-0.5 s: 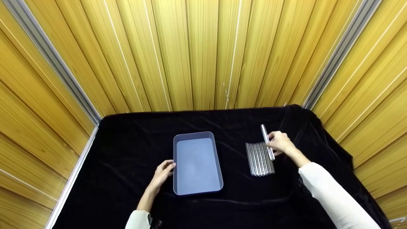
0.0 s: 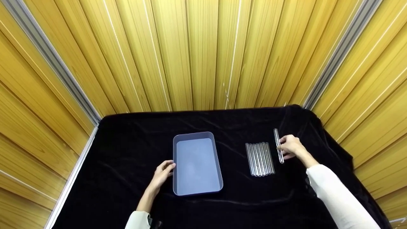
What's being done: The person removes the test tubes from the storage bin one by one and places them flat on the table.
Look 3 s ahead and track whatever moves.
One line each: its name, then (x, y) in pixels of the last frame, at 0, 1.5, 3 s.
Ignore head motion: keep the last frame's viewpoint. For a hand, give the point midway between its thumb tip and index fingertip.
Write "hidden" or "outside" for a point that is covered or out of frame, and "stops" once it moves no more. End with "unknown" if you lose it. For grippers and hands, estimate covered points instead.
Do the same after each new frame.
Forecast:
clear glass test tube: (279, 146) (275, 159) (274, 159)
right hand: (282, 148) (278, 161) (276, 145)

